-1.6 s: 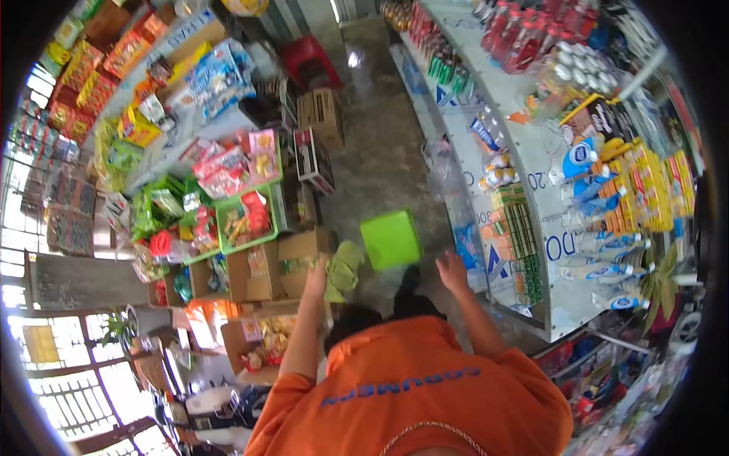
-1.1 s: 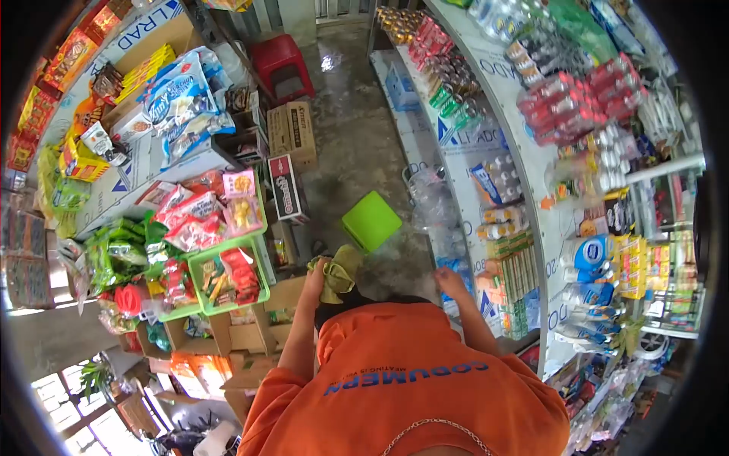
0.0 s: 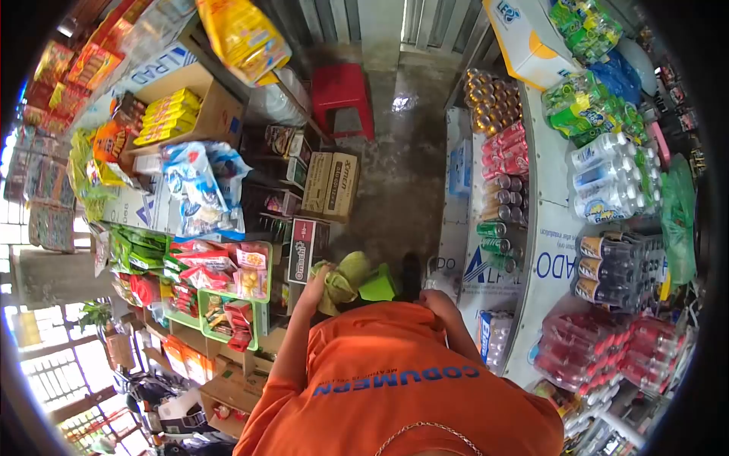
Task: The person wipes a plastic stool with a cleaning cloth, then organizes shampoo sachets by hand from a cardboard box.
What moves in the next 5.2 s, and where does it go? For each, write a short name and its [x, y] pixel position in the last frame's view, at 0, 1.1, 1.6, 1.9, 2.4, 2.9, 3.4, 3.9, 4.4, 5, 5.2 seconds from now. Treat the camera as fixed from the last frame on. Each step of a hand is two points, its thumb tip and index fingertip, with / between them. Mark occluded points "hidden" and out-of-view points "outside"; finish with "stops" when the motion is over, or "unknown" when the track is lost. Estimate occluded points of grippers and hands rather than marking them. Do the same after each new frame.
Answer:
green cleaning cloth: [341, 280] [375, 231] [374, 241] [383, 223] [385, 220] [390, 220] [390, 229] [388, 228] [347, 205] [301, 240] [299, 237]
left hand: [325, 265]/[335, 265] [378, 208]/[370, 208] [371, 221]/[370, 217] [376, 218]/[376, 216] [377, 215]/[385, 216] [378, 216]/[385, 215] [378, 224]/[380, 222] [376, 231]/[376, 224] [339, 229]/[330, 217] [306, 259]/[292, 252] [304, 264]/[294, 257]
right hand: [414, 304]/[420, 300] [389, 229]/[391, 226] [393, 219]/[393, 211] [391, 217]/[386, 215] [377, 233]/[385, 214] [380, 229]/[383, 213] [381, 238]/[381, 220] [379, 235]/[379, 220] [354, 227]/[349, 216] [339, 225]/[339, 217] [342, 220]/[346, 215]

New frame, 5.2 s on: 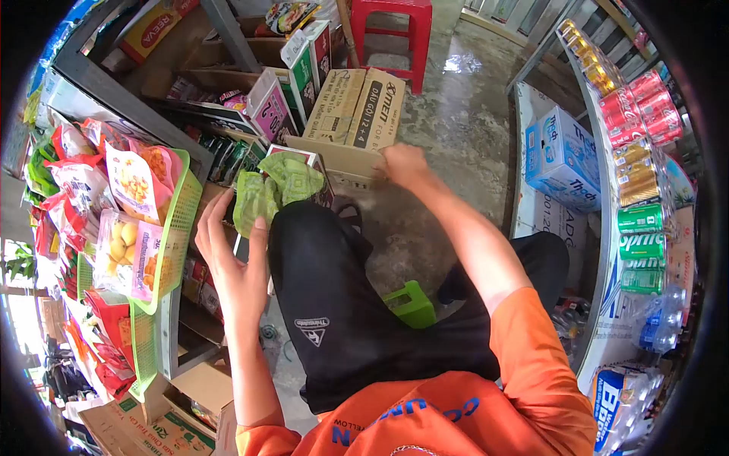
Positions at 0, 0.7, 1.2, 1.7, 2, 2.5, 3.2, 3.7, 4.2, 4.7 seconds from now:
X-Men cardboard box: [353, 122] [429, 168] [451, 191] [449, 198] [447, 192] [444, 196] [454, 205] [446, 205] [437, 205] [435, 206]
left hand: [258, 223]/[230, 194] [386, 233]/[380, 202] [487, 283]/[495, 254] [454, 224]/[457, 210] [433, 250]/[439, 236] [431, 259]/[442, 243] [447, 246]/[444, 233] [394, 197]/[386, 186] [393, 210]/[367, 187] [392, 209]/[363, 172]
right hand: [374, 166]/[383, 158] [481, 235]/[483, 236] [489, 267]/[498, 255] [469, 288]/[477, 278] [462, 260]/[460, 240] [457, 244]/[449, 225] [511, 217]/[509, 209] [514, 218]/[511, 215] [491, 227]/[499, 216] [476, 234]/[499, 217]

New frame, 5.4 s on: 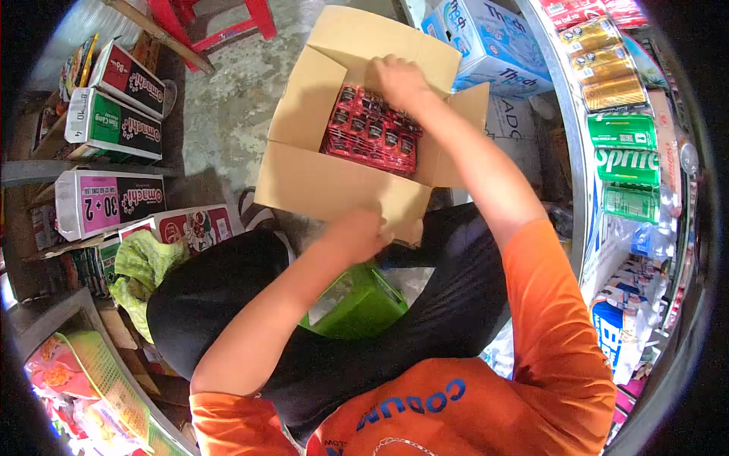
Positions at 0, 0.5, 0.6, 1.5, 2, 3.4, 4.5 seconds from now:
red and black shampoo sachet strip: [374, 128] [372, 124] [370, 125] [452, 110] [420, 78] [400, 93] [389, 127]
left hand: [390, 239]/[370, 212] [369, 227]/[365, 203] [371, 210]/[370, 194] [467, 96]/[441, 85] [407, 51]/[395, 59] [378, 26]/[359, 44] [360, 21]/[386, 65]
right hand: [383, 83]/[382, 63] [385, 128]/[392, 104] [382, 127]/[385, 101] [478, 85]/[461, 58] [438, 58]/[438, 69] [403, 44]/[404, 57] [411, 21]/[390, 56]

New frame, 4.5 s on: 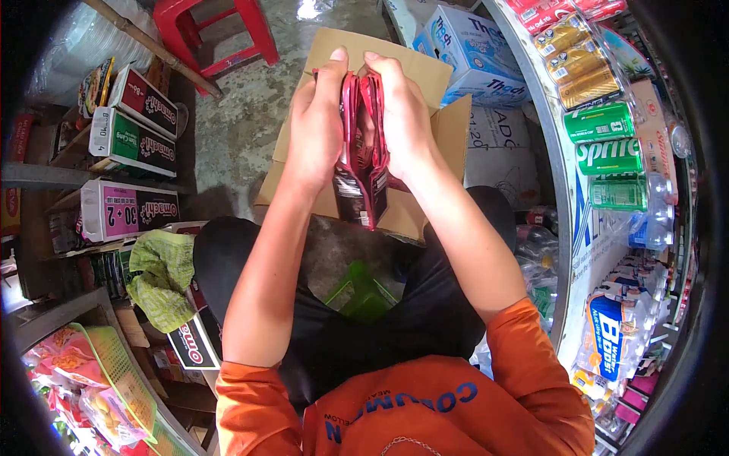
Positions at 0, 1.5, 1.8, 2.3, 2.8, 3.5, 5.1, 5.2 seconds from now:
green cleaning cloth: [161, 276] [161, 276] [161, 276] [161, 276] [161, 276] [161, 276] [147, 211] [151, 195]
red and black shampoo sachet strip: [361, 142] [346, 93] [341, 93] [328, 78] [330, 79] [335, 89] [189, 122] [188, 120]
left hand: [335, 58]/[361, 92] [309, 57]/[351, 61] [304, 58]/[347, 63] [325, 66]/[304, 94] [319, 71]/[315, 89] [317, 73]/[322, 100] [132, 117]/[229, 104] [131, 122]/[219, 99]
right hand: [375, 54]/[360, 85] [343, 71]/[327, 69] [343, 68]/[320, 73] [341, 81]/[348, 81] [341, 81]/[361, 91] [356, 62]/[352, 83] [241, 101]/[220, 76] [263, 24]/[232, 31]

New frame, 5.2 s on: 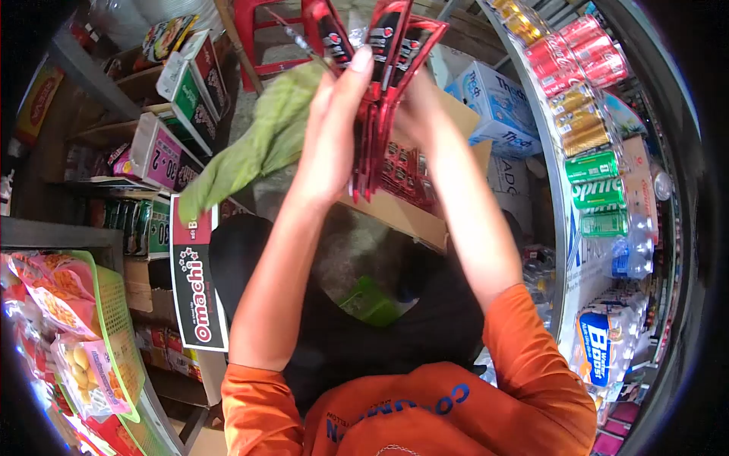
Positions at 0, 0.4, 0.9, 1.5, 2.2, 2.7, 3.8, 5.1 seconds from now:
green cleaning cloth: [264, 131] [500, 108] [583, 108] [459, 112] [586, 158] [618, 203] [552, 195] [539, 196]
red and black shampoo sachet strip: [376, 80] [397, 126] [418, 42] [357, 72] [531, 63] [555, 82] outside [421, 142]
left hand: [351, 53]/[386, 78] [373, 61]/[373, 60] [397, 64]/[415, 42] [334, 46]/[395, 56] [547, 34]/[547, 36] [577, 68]/[563, 52] unknown
right hand: [405, 44]/[376, 37] [538, 95]/[523, 80] [444, 128]/[437, 67] [389, 165]/[395, 107] [457, 131]/[489, 81] [529, 121]/[503, 104] [457, 141]/[451, 139] [464, 137]/[465, 112]

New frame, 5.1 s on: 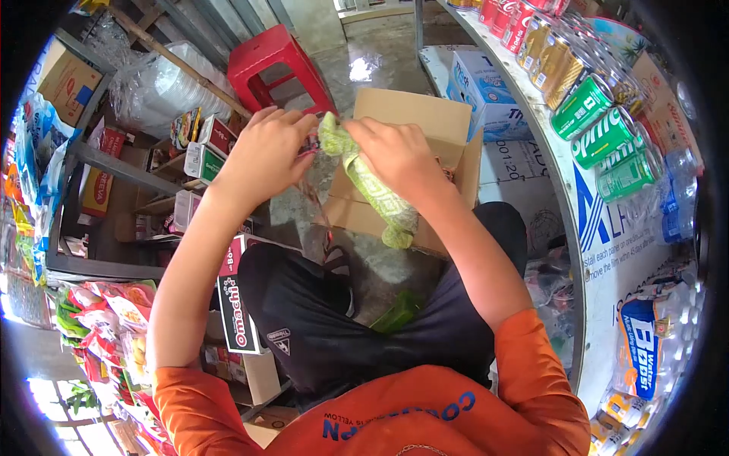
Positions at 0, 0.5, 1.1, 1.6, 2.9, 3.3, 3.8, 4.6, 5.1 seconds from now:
green cleaning cloth: [370, 182] [379, 188] [371, 169] [383, 159] [432, 136] [440, 142] [450, 143] [447, 145] [413, 205]
red and black shampoo sachet strip: [312, 171] [276, 132] [219, 71] [326, 154] [213, 52] [169, 50] [134, 56] [102, 204] [214, 114]
left hand: [308, 149]/[309, 127] [264, 112]/[268, 101] [184, 65]/[190, 50] [327, 134]/[343, 72] [73, 92]/[77, 76] [57, 93]/[69, 89] unknown
right hand: [366, 147]/[354, 126] [367, 146]/[367, 136] [359, 146]/[367, 126] [380, 128]/[381, 104] [433, 105]/[434, 79] [441, 109]/[444, 95] [459, 105]/[464, 90] [441, 118]/[447, 107] [387, 175]/[395, 143]

